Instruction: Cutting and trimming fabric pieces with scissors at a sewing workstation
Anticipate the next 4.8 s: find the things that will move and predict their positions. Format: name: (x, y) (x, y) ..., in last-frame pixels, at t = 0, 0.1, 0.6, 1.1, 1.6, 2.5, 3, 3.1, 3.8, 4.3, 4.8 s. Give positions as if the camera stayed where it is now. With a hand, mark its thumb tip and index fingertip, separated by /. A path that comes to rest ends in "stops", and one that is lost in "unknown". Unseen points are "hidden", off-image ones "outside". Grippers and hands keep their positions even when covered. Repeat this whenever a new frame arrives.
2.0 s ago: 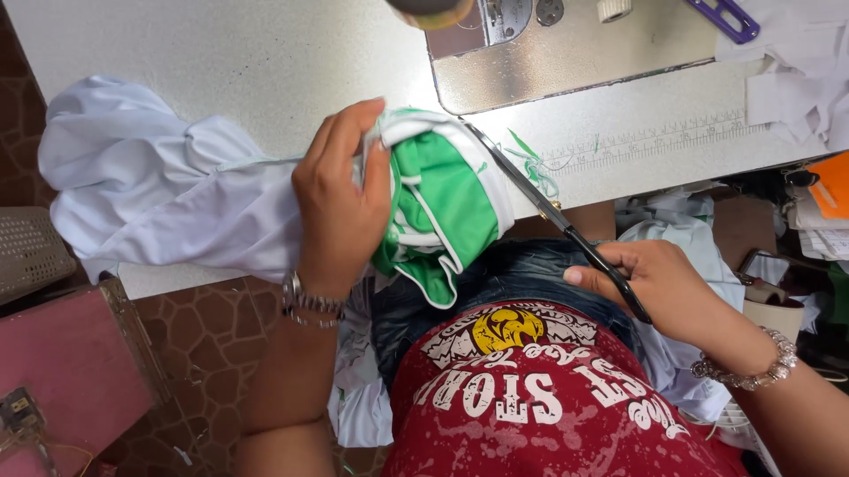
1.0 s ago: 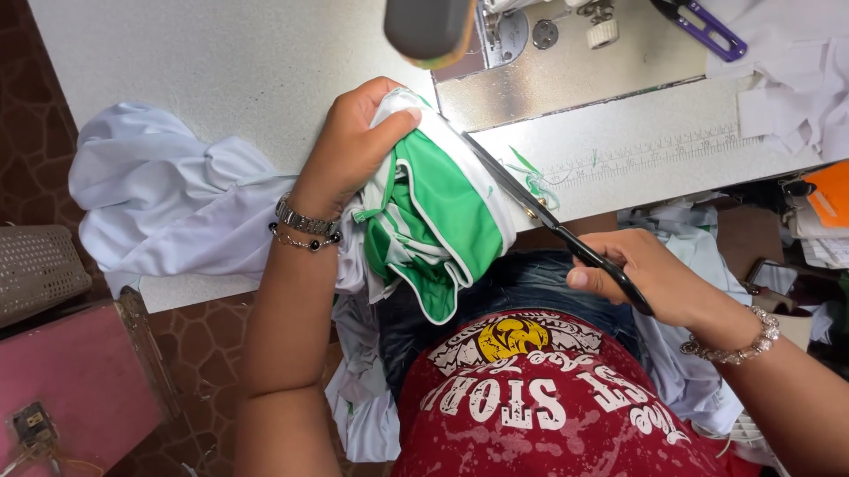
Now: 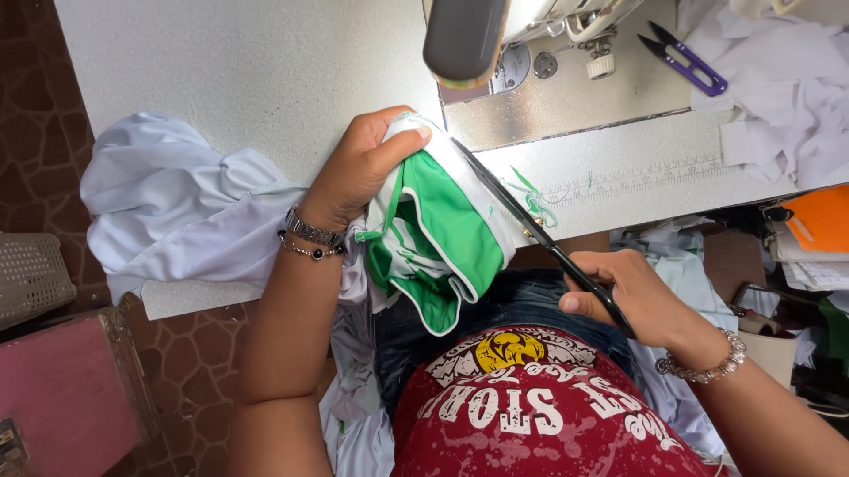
white and green shirt: (285, 219) (282, 218) (278, 218) (281, 218) (277, 219) (261, 237) (262, 111) (260, 103) (270, 99) (270, 147) (272, 157)
large black tailor scissors: (549, 244) (546, 241) (549, 232) (549, 230) (547, 223) (674, 106) stops
green fabric trimmings: (533, 196) (533, 196) (533, 196) (533, 196) (533, 196) (509, 196) hidden hidden hidden hidden hidden
left hand: (432, 141)/(429, 150) (431, 143)/(429, 152) (428, 138)/(419, 158) (439, 152)/(429, 178) (439, 163)/(425, 189) (202, 221)/(222, 198) (395, 67)/(397, 1) (397, 71)/(394, 12) (475, 106)/(511, 74) (397, 267)/(422, 260) (338, 252)/(321, 205)
right hand: (550, 294)/(586, 306) (546, 295)/(582, 304) (560, 291)/(607, 290) (557, 285)/(613, 280) (561, 284)/(623, 269) (473, 210)/(497, 120) (564, 82)/(531, 60) (537, 43)/(519, 31) (516, 89)/(527, 93) (367, 147)/(330, 198) (376, 245)/(351, 220)

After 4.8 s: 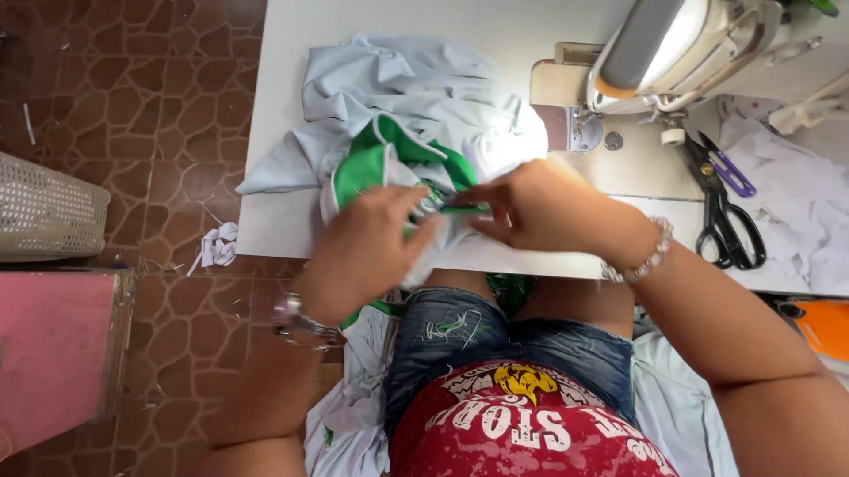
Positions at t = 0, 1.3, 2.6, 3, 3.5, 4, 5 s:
white and green shirt: (398, 146) (434, 163) (426, 142) (425, 135) (438, 111) (453, 120) (450, 132)
large black tailor scissors: (716, 199) (716, 199) (718, 196) (661, 330) (577, 264) (568, 276) (553, 296)
left hand: (442, 222)/(431, 188) (520, 268)/(494, 264) (491, 156)/(512, 132) (516, 99)/(511, 83) (498, 156)/(507, 149) (531, 193)/(533, 190) (525, 228)/(532, 211)
right hand: (471, 227)/(452, 205) (535, 216)/(560, 214) (714, 209)/(726, 183) (649, 347)/(646, 325) (582, 263)/(540, 258) (571, 273)/(530, 263) (554, 298)/(519, 283)

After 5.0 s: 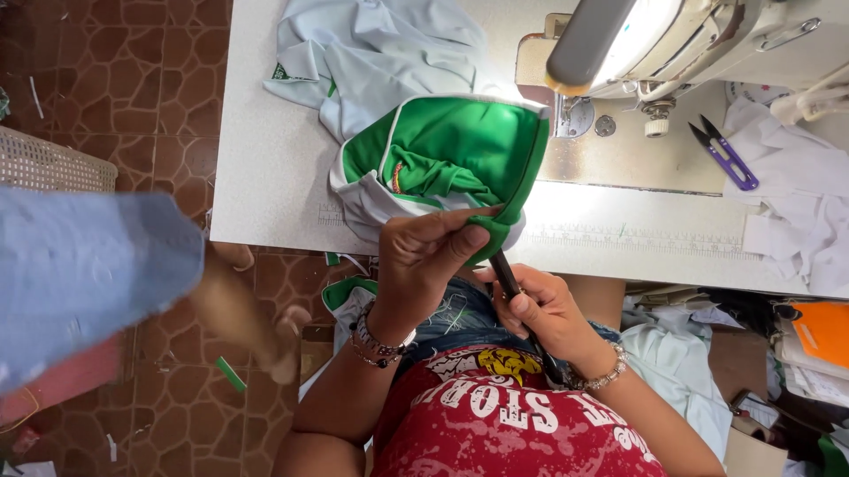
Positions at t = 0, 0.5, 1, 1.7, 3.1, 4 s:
white and green shirt: (411, 119) (411, 126) (412, 132) (416, 138) (413, 139) (417, 145)
large black tailor scissors: (515, 294) (514, 299) (515, 302) (518, 304) (513, 310) (508, 312)
left hand: (480, 227)/(489, 208) (481, 230)/(487, 206) (479, 231)/(485, 208) (482, 240)/(486, 213) (488, 247)/(489, 224) (482, 261)/(484, 242)
right hand: (516, 296)/(483, 279) (514, 296)/(482, 281) (512, 299)/(480, 287) (518, 305)/(485, 293) (514, 311)/(481, 295) (510, 315)/(482, 319)

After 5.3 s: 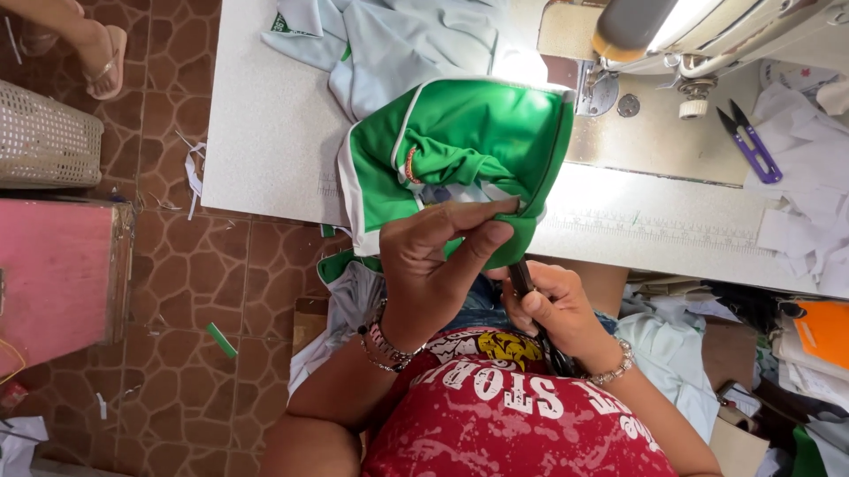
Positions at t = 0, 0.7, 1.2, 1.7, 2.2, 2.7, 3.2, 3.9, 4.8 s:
white and green shirt: (427, 113) (431, 112) (426, 113) (423, 116) (425, 117) (435, 119) (470, 146) (481, 149) (442, 124)
large black tailor scissors: (527, 291) (519, 292) (521, 293) (519, 293) (521, 293) (662, 300) (662, 260) (654, 260) (536, 279)
left hand: (499, 225)/(503, 193) (511, 238)/(506, 212) (507, 238)/(506, 214) (502, 219)/(499, 190) (505, 234)/(501, 217) (537, 255)/(533, 244) (578, 254)/(589, 263) (594, 248)/(602, 244) (511, 197)/(498, 178)
right hand: (525, 292)/(493, 285) (521, 295)/(487, 284) (522, 299)/(490, 285) (520, 295)/(487, 279) (522, 298)/(487, 280) (624, 292)/(617, 321) (631, 234)/(618, 237) (622, 233)/(601, 240) (537, 241)/(502, 269)

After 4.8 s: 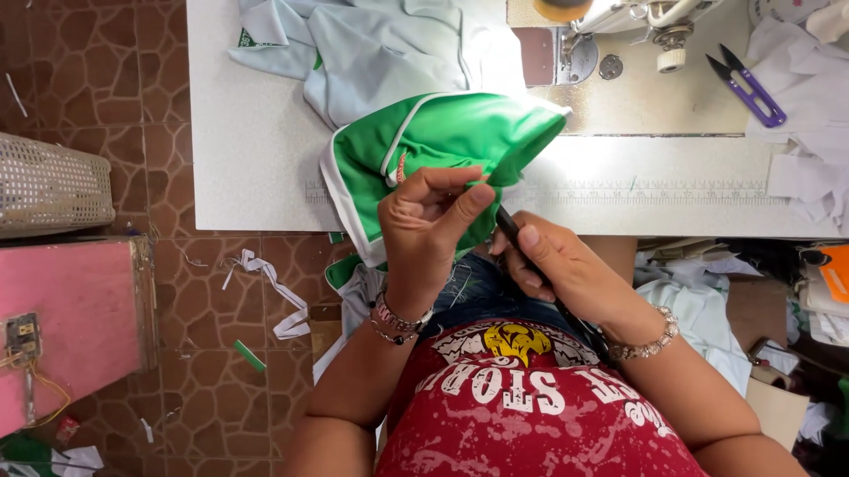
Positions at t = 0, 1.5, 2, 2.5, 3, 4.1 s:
white and green shirt: (411, 119) (423, 133) (429, 146) (438, 142) (443, 138) (426, 84)
large black tailor scissors: (531, 262) (640, 244) (522, 242) (620, 214) (608, 211) (548, 246)
left hand: (491, 183)/(477, 166) (531, 240)/(536, 172) (429, 281)/(437, 252) (498, 275)/(512, 244) (491, 276)/(498, 271) (506, 123)/(522, 92)
right hand: (526, 224)/(496, 257) (597, 208)/(584, 187) (464, 263)/(462, 239) (533, 221)/(538, 208) (523, 213)/(525, 206) (556, 233)/(528, 230)

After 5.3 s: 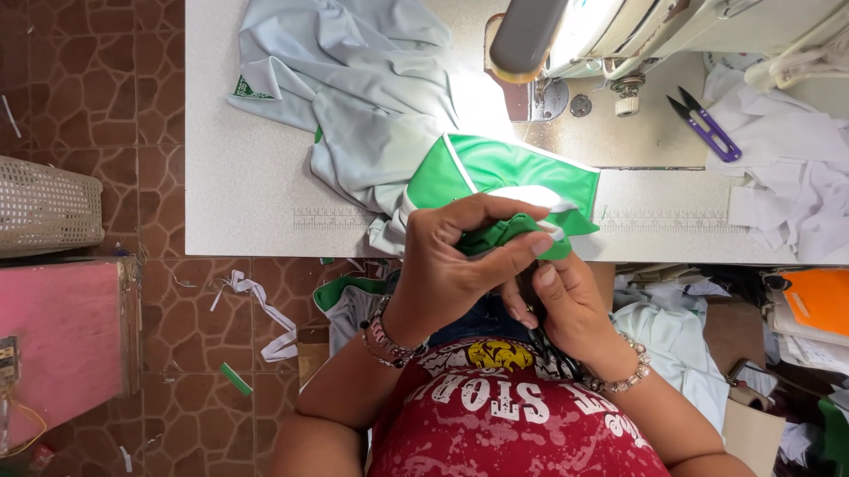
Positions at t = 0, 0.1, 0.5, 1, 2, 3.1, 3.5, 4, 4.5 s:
white and green shirt: (411, 139) (413, 140) (415, 144) (411, 144) (413, 148) (355, 127) (368, 110) (363, 137) (383, 162)
large black tailor scissors: (544, 311) (543, 312) (546, 319) (538, 313) (537, 315) (740, 182) stops
left hand: (547, 239)/(544, 217) (539, 246)/(537, 220) (556, 263)/(564, 250) (552, 250)/(558, 237) (531, 259)/(555, 245) (459, 133)/(483, 124) (515, 171)/(519, 162) (453, 196)/(458, 158) (442, 215)/(451, 220)
right hand: (543, 273)/(503, 270) (545, 279)/(524, 226) (552, 285)/(514, 276) (558, 284)/(515, 285) (546, 285)/(511, 299) (605, 135)/(600, 108) (553, 223)/(559, 242) (541, 219)/(529, 214) (578, 201)/(564, 208)

